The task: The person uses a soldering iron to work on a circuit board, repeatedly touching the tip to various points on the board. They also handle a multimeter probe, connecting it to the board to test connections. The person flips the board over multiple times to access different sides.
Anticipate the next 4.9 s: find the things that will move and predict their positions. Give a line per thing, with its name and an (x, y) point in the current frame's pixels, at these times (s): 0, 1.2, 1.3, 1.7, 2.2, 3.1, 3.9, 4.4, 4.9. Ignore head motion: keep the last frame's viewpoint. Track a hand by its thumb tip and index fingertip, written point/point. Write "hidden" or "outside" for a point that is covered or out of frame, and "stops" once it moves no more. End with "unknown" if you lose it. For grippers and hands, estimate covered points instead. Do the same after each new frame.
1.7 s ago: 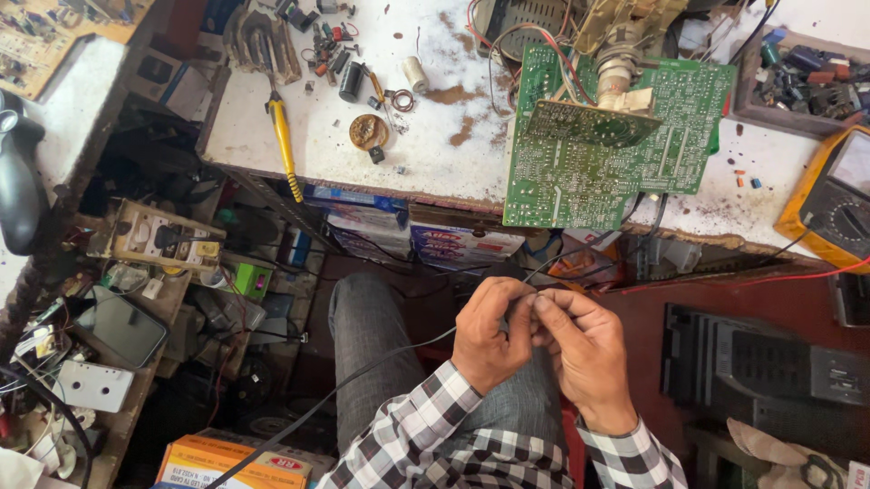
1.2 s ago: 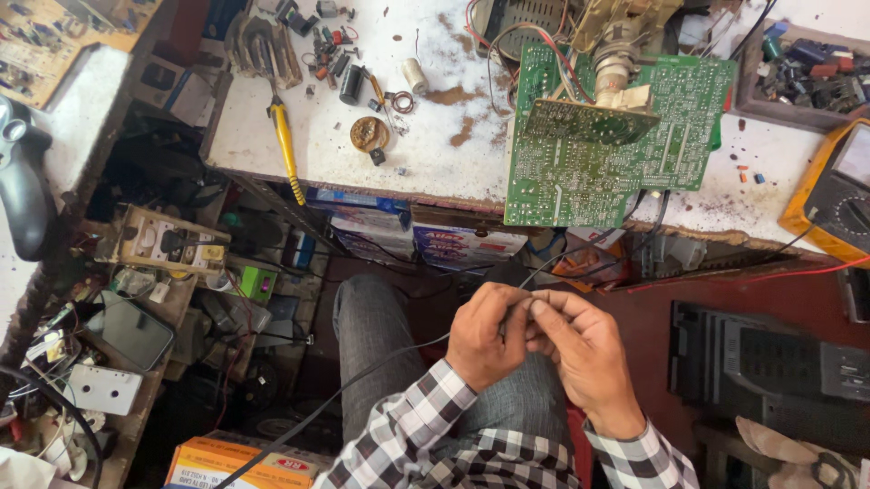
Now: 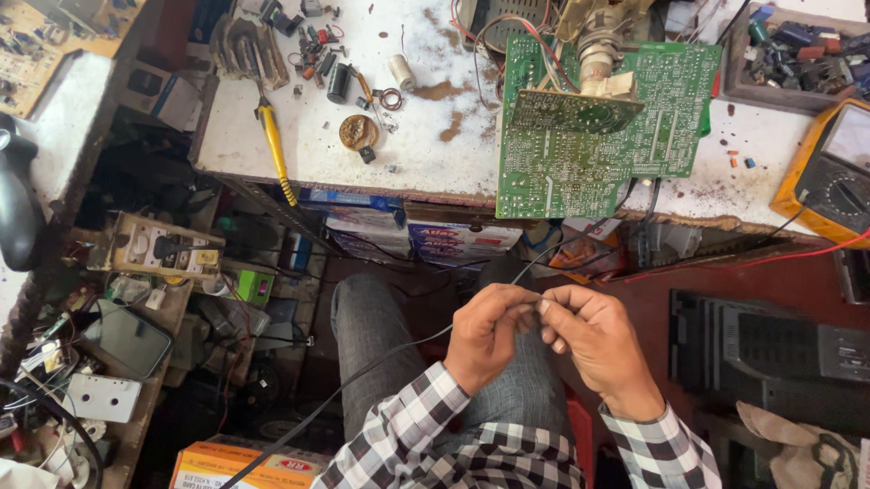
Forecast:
small thin piece of wire: (538, 303) (534, 309) (538, 305) (548, 271) (552, 249) (574, 188) stops
left hand: (518, 305)/(532, 295) (514, 313)/(524, 308) (519, 305)/(529, 298) (531, 271)/(538, 266) (535, 251)/(543, 242) (511, 361)/(515, 360) (481, 374)/(491, 370) stops
right hand: (548, 304)/(538, 305) (547, 312)/(538, 311) (551, 305)/(541, 305) (560, 276)/(553, 277) (566, 253)/(558, 252) (576, 187)/(577, 189) stops

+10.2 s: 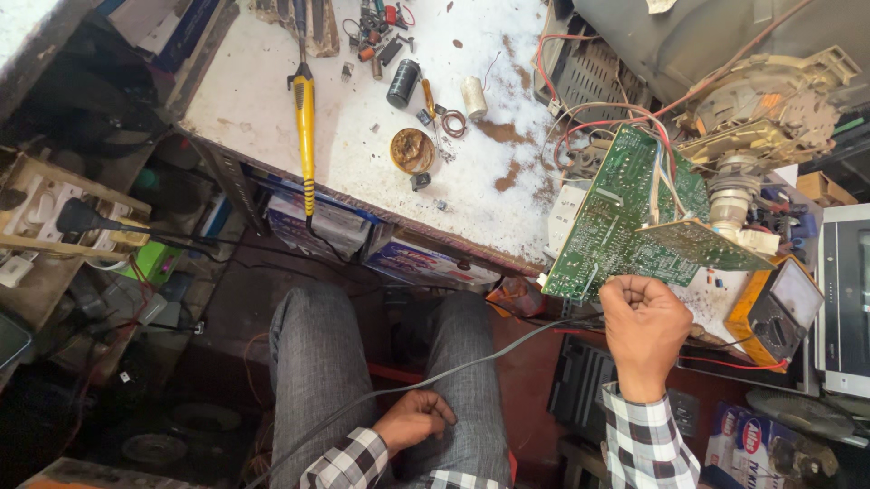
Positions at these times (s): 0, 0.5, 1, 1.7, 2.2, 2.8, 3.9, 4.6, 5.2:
small thin piece of wire: (608, 281) (619, 283) (592, 346) (585, 363) (623, 305) (619, 287) stops
left hand: (441, 429)/(449, 423) (441, 428)/(449, 421) (566, 383)/(577, 363) (572, 362)/(584, 357) (571, 361)/(577, 342) (450, 416)/(447, 418) (451, 408)/(449, 411) stops
right hand: (615, 280)/(616, 281) (623, 281)/(622, 280) (603, 343)/(597, 343) (595, 364)/(585, 361) (629, 307)/(625, 306) (622, 288)/(622, 287) stops

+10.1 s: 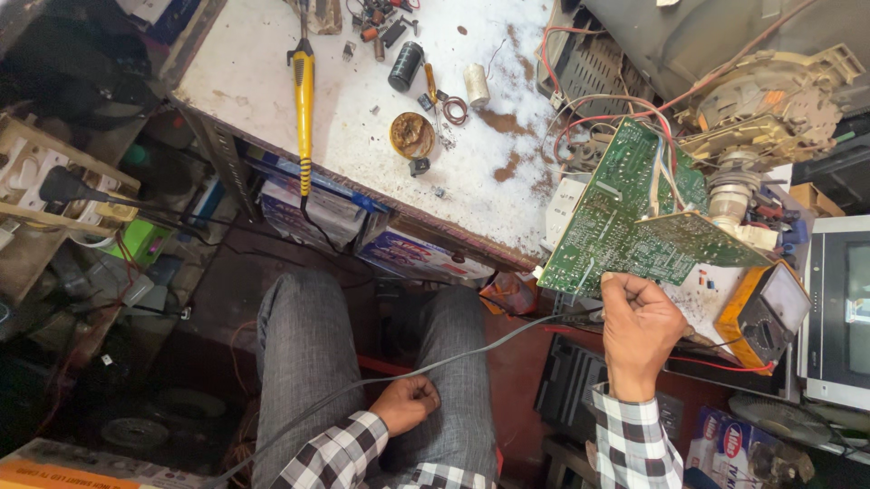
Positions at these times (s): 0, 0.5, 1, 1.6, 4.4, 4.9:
right hand: (610, 276)/(609, 276) (611, 276)/(611, 277) (611, 274)/(612, 277) (611, 275)/(612, 275) (590, 253)/(598, 252) (590, 268)/(600, 269)

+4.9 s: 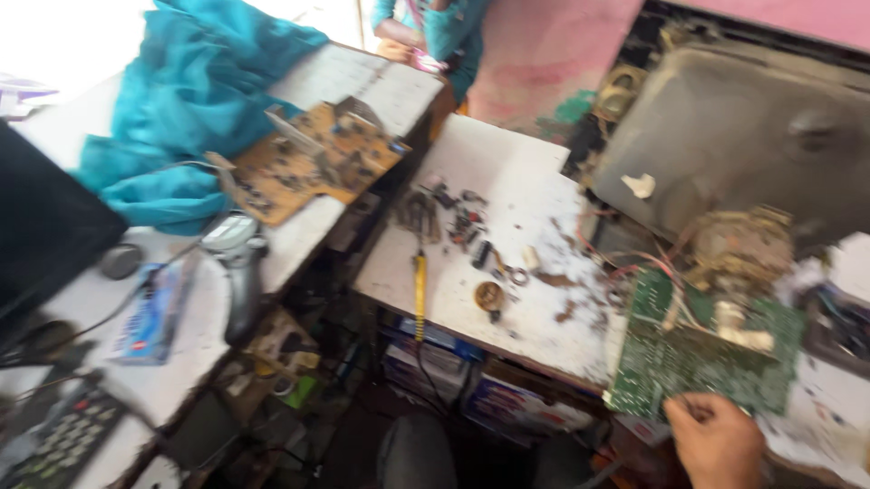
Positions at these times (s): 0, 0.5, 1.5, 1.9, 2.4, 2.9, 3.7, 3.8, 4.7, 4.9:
right hand: (673, 400)/(685, 402) (682, 397)/(685, 398) (682, 393)/(686, 396) (681, 394)/(685, 397) (678, 393)/(682, 396) (678, 394)/(683, 397) (681, 393)/(685, 396) (684, 393)/(688, 396) (545, 332)/(549, 334) (548, 332)/(551, 334)

